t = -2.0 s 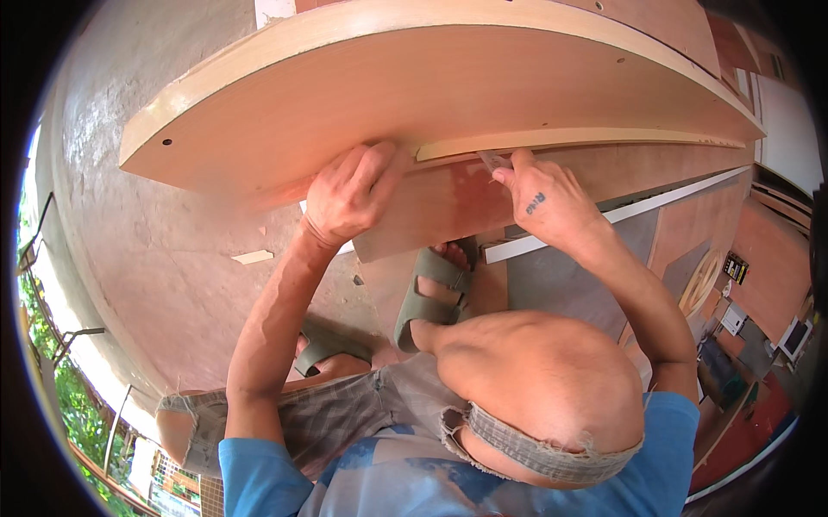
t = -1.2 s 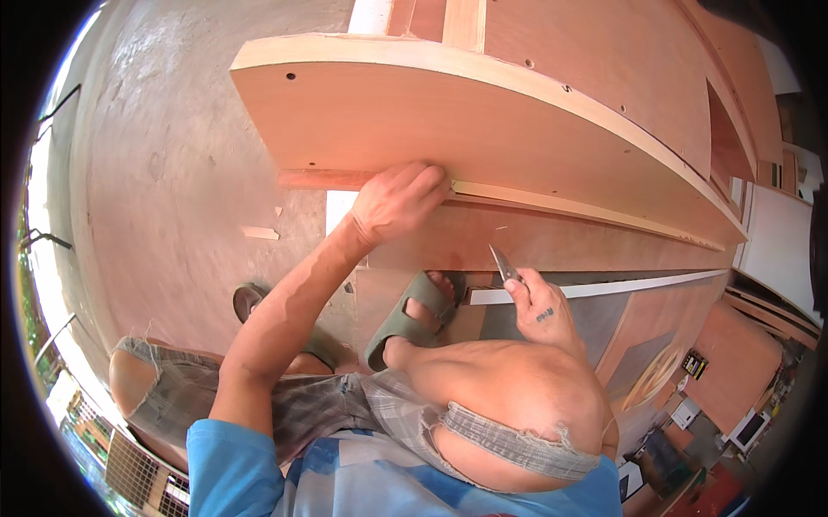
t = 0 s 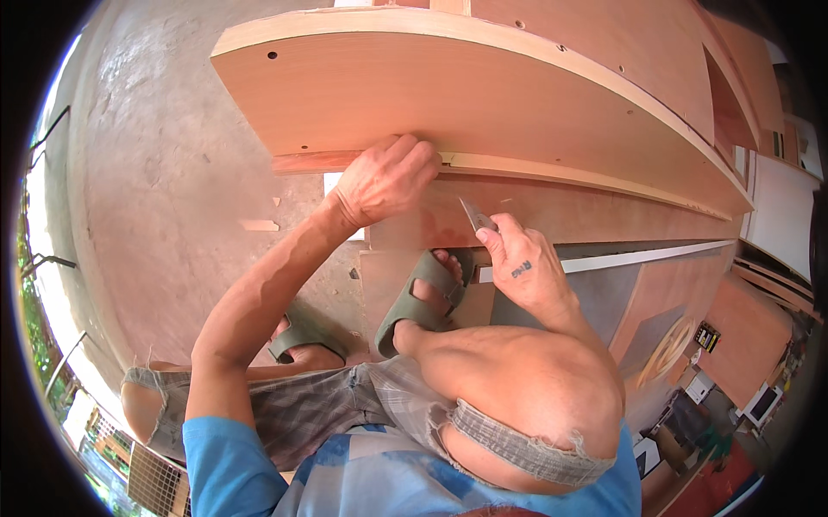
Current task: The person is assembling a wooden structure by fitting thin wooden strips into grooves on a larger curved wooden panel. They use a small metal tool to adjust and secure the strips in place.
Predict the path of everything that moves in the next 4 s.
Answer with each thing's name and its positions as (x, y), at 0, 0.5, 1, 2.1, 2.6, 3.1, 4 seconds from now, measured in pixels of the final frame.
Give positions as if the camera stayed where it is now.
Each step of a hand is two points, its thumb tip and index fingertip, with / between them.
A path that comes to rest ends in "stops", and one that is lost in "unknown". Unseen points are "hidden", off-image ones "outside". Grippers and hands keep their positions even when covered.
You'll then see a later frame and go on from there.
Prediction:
small metal knife: (481, 221) (466, 223) (447, 211) (411, 260) (378, 253) (493, 378) (587, 282)
small wood chip: (445, 159) (439, 157) hidden (313, 281) stops
left hand: (420, 174)/(426, 162) (418, 169)/(425, 158) (344, 241)/(346, 235) (334, 317)/(341, 306) (278, 233)/(294, 212) (521, 95)/(566, 43) (475, 77)/(536, 38)
right hand: (483, 231)/(494, 231) (471, 234)/(482, 243) (450, 223)/(459, 225) (412, 276)/(415, 264) (374, 270)/(382, 253) (484, 379)/(486, 374) (590, 297)/(592, 283)

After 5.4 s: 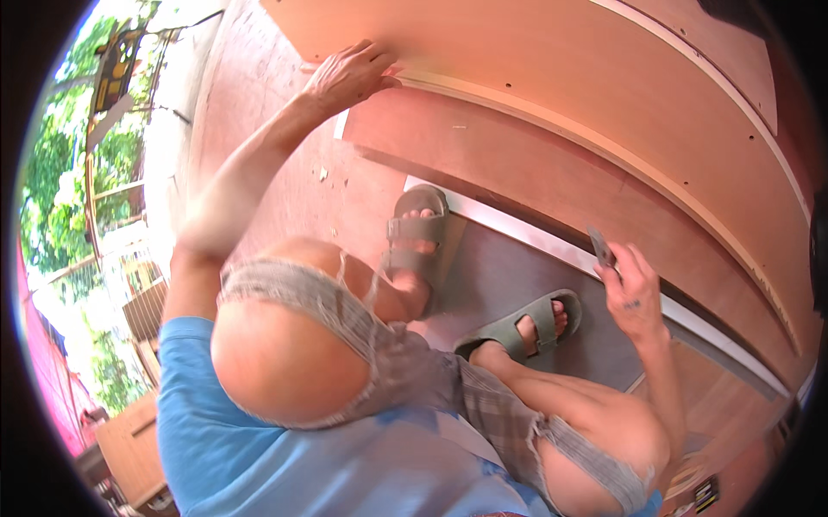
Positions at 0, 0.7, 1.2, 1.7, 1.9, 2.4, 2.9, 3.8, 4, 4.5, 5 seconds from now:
small metal knife: (603, 252) (497, 173) (429, 104) (453, 112) (485, 123) (505, 135) (502, 134) (485, 150) (478, 145) (478, 131) (506, 138)
left hand: (391, 83)/(390, 65) (412, 75)/(408, 65) (409, 74)/(406, 65) (403, 78)/(399, 73) (398, 79)/(392, 72) (397, 80)/(394, 72) (467, 109)/(481, 92) (468, 113)/(470, 96) (462, 112)/(467, 96) (457, 110)/(468, 94) (464, 108)/(463, 97)
right hand: (602, 268)/(607, 249) (493, 167)/(490, 185) (431, 100)/(428, 113) (461, 108)/(452, 124) (495, 118)/(487, 137) (515, 132)/(510, 155) (512, 133)/(500, 156) (492, 150)/(474, 168) (485, 144)/(469, 162) (484, 130)/(467, 149) (522, 137)/(508, 160)

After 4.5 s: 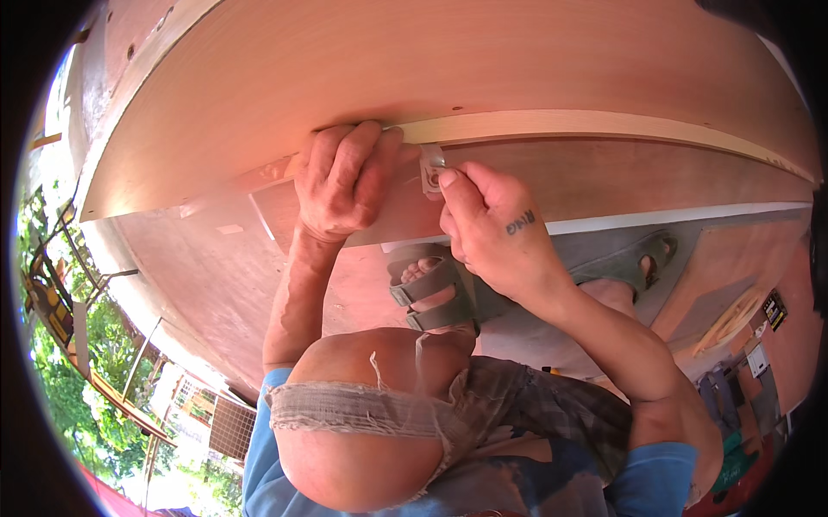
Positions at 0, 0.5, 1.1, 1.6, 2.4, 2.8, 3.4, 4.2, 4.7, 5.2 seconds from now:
small metal knife: (435, 177) (479, 171) (594, 177) (456, 186) (561, 155) (550, 235) (383, 168) (686, 189) (667, 329) (597, 401)
left hand: (384, 150)/(388, 130) (392, 141)/(383, 134) (396, 140)/(386, 130) (397, 137)/(387, 127) (389, 140)/(379, 131) (393, 139)/(381, 128) (359, 143)/(350, 133) (358, 142)/(353, 131) (501, 122)/(506, 105) (470, 118)/(462, 106)
right hand: (444, 175)/(434, 206) (501, 162)/(496, 200) (597, 178)/(589, 208) (468, 185)/(461, 217) (579, 140)/(571, 175) (565, 222)/(558, 254) (402, 170)/(400, 197) (688, 185)/(678, 208) (682, 332)/(667, 347) (615, 399)/(616, 386)

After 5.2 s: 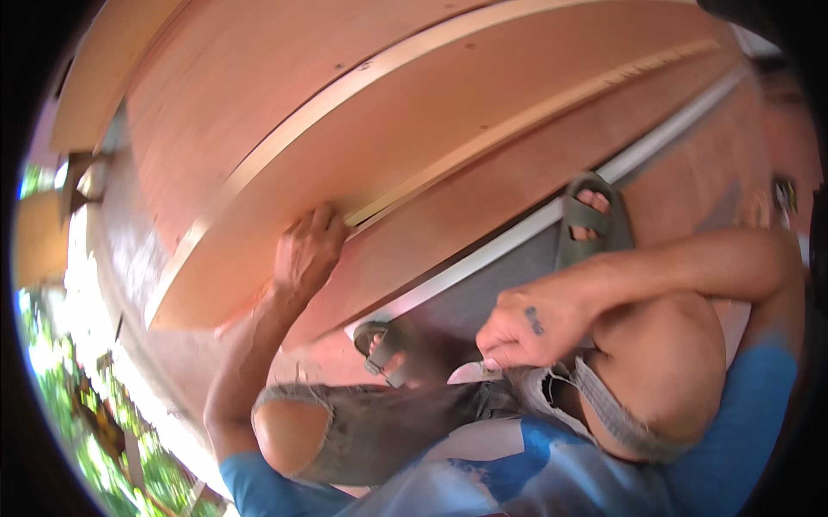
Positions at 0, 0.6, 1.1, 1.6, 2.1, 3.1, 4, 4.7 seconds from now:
small metal knife: (480, 372) (476, 252) (566, 226) (399, 247) (394, 241) (500, 173) (398, 244) (519, 162)
right hand: (489, 363)/(506, 358) (505, 233)/(505, 239) (576, 216)/(587, 226) (406, 246)/(411, 266) (399, 240)/(404, 262) (502, 163)/(513, 177) (403, 234)/(412, 262) (512, 153)/(523, 169)

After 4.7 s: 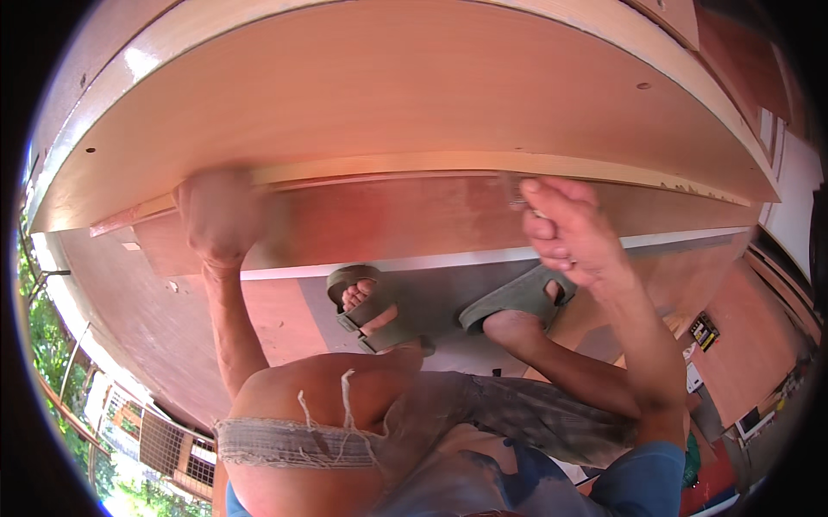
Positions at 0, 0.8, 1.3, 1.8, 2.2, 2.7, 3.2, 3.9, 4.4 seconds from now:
small metal knife: (520, 198) (572, 201) (351, 215) (365, 193) (568, 189) (633, 333) (571, 329) (550, 295) (315, 247)
long thin wooden strip: (298, 169) (298, 169) (298, 169) (298, 169) (298, 169) (298, 169) (293, 163) (312, 171) (244, 236)
left hand: (254, 178)/(246, 173) (331, 184)/(321, 168) (300, 195)/(301, 161) (296, 187)/(295, 159) (298, 179)/(293, 165) (374, 178)/(379, 155) (371, 180)/(377, 154) (366, 167)/(369, 150) (190, 171)/(165, 181)
right hand: (521, 182)/(518, 208) (585, 195)/(575, 214) (357, 209)/(367, 240) (373, 174)/(372, 207) (577, 183)/(573, 205) (640, 326)/(636, 343) (583, 327)/(580, 340) (558, 313)/(553, 295) (369, 267)/(331, 227)

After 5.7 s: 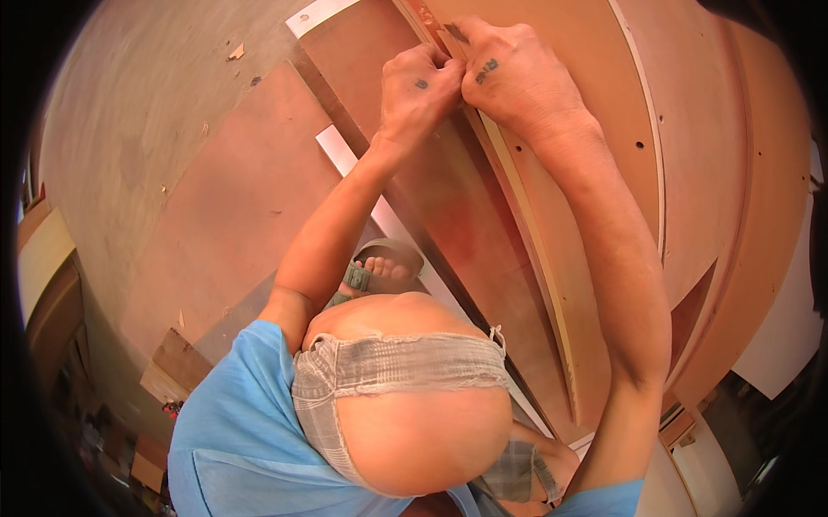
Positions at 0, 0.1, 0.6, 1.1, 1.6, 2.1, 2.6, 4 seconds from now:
small metal knife: (457, 34) (461, 36) (515, 163) (531, 205) (548, 262) (558, 292) hidden hidden
long thin wooden strip: (524, 207) (526, 207) (532, 223) (530, 227) (535, 226) (543, 229) (502, 222) (389, 94)
left hand: (456, 60)/(450, 75) (456, 59)/(449, 76) (488, 79)/(472, 101) (491, 124)/(486, 143) (494, 128)/(479, 143) (534, 207)/(510, 214) (468, 181)/(459, 193) (499, 176)/(509, 136)
right hand: (479, 60)/(470, 40) (488, 60)/(471, 37) (546, 199)/(527, 163) (560, 251)/(544, 209) (570, 310)/(559, 267) (576, 335)/(566, 299) (581, 352)/(577, 318) (545, 375)/(540, 361)

